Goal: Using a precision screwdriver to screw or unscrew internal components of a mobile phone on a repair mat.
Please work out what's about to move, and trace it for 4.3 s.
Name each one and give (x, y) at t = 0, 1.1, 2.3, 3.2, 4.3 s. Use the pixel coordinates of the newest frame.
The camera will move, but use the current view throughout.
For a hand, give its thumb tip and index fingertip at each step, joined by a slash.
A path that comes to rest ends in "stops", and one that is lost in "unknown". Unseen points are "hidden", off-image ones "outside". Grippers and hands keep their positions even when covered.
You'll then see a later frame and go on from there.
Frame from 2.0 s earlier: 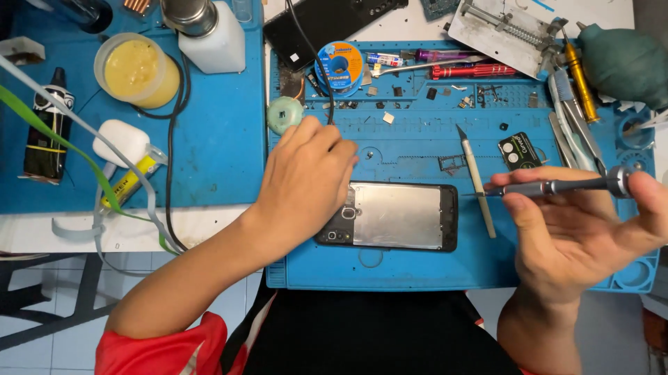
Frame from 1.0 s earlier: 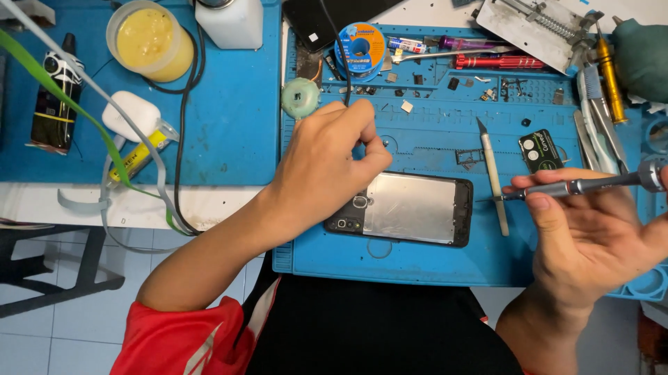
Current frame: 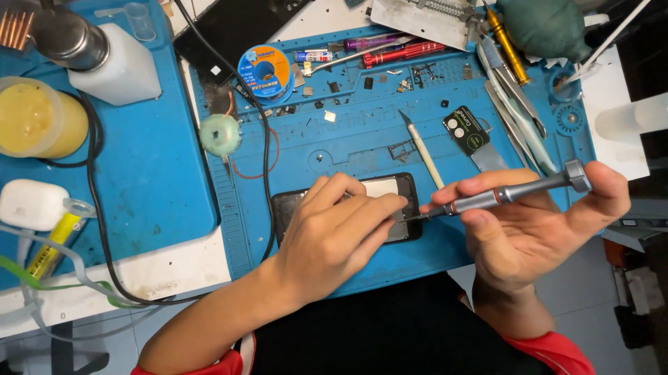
gray precision screwdriver: (501, 195) (449, 216) (452, 198) (447, 210) (455, 222)
left hand: (391, 210)/(399, 203) (386, 210)/(391, 188) (360, 261)/(369, 211) (295, 158)/(302, 167) (304, 166)/(298, 176)
right hand: (469, 206)/(573, 173) (429, 226)/(505, 223) (469, 227)/(500, 196) (452, 221)/(465, 214) (449, 243)/(488, 200)

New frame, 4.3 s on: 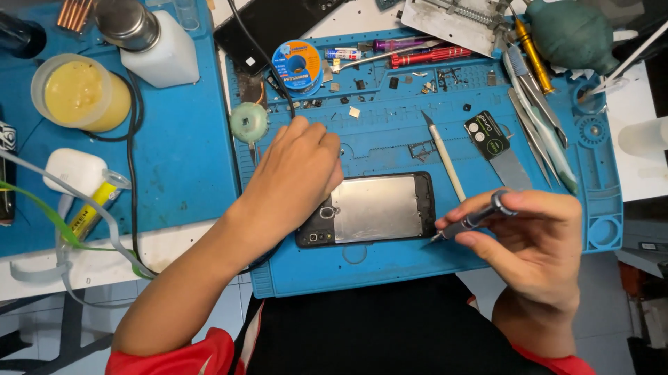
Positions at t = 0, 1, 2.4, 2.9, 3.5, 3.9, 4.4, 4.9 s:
gray precision screwdriver: (473, 219) (478, 148) (479, 151) (471, 165) (480, 154) (471, 150) (472, 146) (471, 156)
left hand: (327, 158)/(320, 167) (339, 156)/(344, 158) (390, 188)/(390, 181) (388, 186)/(387, 181) (383, 184)/(382, 182) (378, 179)/(376, 180) (340, 143)/(341, 141) (333, 151)/(330, 144)
right hand: (465, 241)/(508, 198) (461, 151)/(524, 149) (476, 158)/(540, 125) (460, 174)/(533, 159) (466, 167)/(536, 143) (451, 166)/(513, 139) (476, 176)/(526, 136) (473, 177)/(522, 149)

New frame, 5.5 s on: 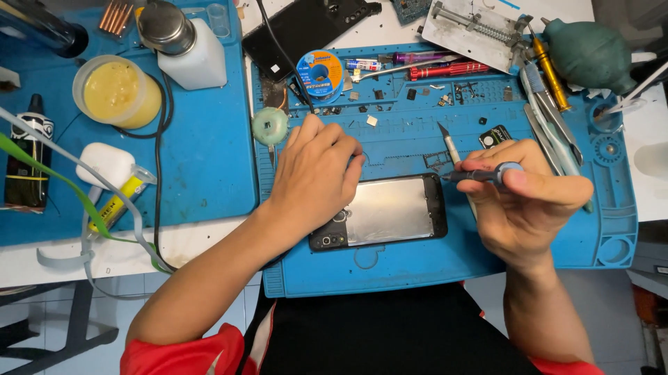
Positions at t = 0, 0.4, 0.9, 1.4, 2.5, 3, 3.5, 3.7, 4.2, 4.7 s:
gray precision screwdriver: (480, 176) (484, 173) (523, 177) (513, 185) (483, 206) (508, 197) (501, 200) (525, 213) (490, 222) (476, 224)
left hand: (362, 157)/(355, 154) (362, 157)/(353, 159) (381, 167)/(368, 179) (395, 208)/(399, 209) (403, 213)/(401, 220) (404, 214)/(402, 218) (404, 217)/(406, 214) (410, 222)/(411, 212) (410, 225)/(414, 207) (409, 226)/(415, 205)
right hand: (464, 180)/(510, 175) (472, 182)/(526, 173) (497, 185)/(590, 172) (493, 197)/(565, 177) (462, 216)/(512, 211) (487, 207)/(556, 200) (479, 209)/(550, 202) (501, 222)/(594, 218) (471, 229)/(552, 223) (449, 245)/(530, 229)

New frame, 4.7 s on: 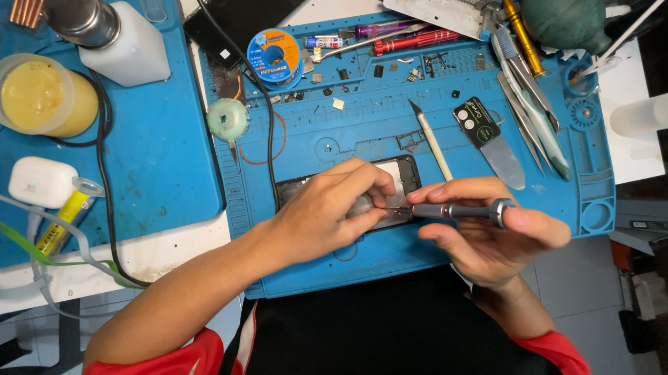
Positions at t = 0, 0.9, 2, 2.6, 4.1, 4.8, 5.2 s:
gray precision screwdriver: (451, 210) (457, 193) (458, 197) (455, 208) (470, 201) (443, 209) (453, 206)
left hand: (385, 215)/(389, 193) (386, 221)/(390, 199) (366, 170)/(364, 160) (321, 150)/(321, 147) (378, 208)/(375, 195) (373, 207)/(375, 192) (380, 210)/(379, 186)
right hand: (426, 234)/(506, 214) (433, 230)/(504, 191) (455, 212)/(502, 186) (417, 220)/(495, 205) (446, 214)/(539, 199) (415, 216)/(500, 216) (445, 221)/(508, 202)

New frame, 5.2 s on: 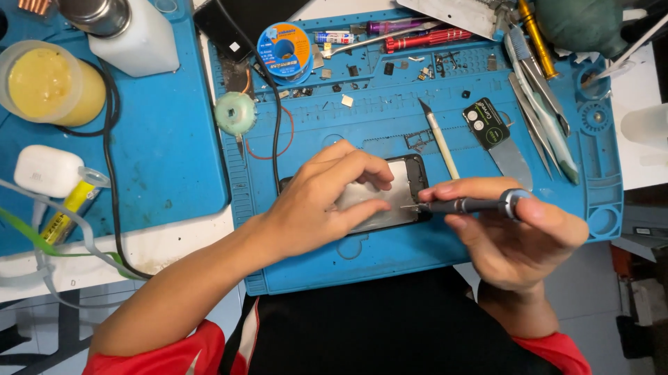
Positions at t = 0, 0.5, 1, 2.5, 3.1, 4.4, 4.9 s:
gray precision screwdriver: (464, 205) (476, 212) (474, 231) (509, 212) (522, 174) stops
left hand: (388, 208)/(388, 184) (388, 196)/(391, 193) (392, 228)/(391, 200) (330, 144)/(329, 140) (332, 141)/(328, 142) (317, 150)/(325, 141) (320, 132)/(331, 123)
right hand: (454, 220)/(523, 203) (466, 223)/(526, 201) (482, 255)/(524, 236) (490, 220)/(578, 208) (512, 172)/(588, 153) stops

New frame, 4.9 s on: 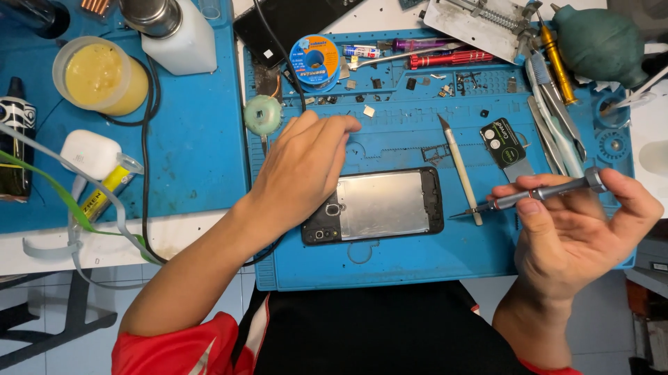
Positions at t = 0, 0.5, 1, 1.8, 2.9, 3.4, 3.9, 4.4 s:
gray precision screwdriver: (534, 194) (534, 195) (534, 195) (519, 204) (465, 223) (514, 191) (520, 187) (375, 189)
left hand: (342, 137)/(354, 130) (349, 150)/(344, 149) (349, 147)/(345, 152) (394, 190)/(391, 196) (399, 210)/(391, 183) (392, 192)/(391, 177) (315, 182)/(310, 188) (305, 200)/(296, 203)
right hand: (527, 195)/(600, 179) (527, 195)/(600, 179) (527, 194)/(600, 178) (512, 205)/(601, 195) (459, 233)/(527, 237) (498, 198)/(580, 190) (507, 190)/(590, 182) (382, 201)/(413, 177)

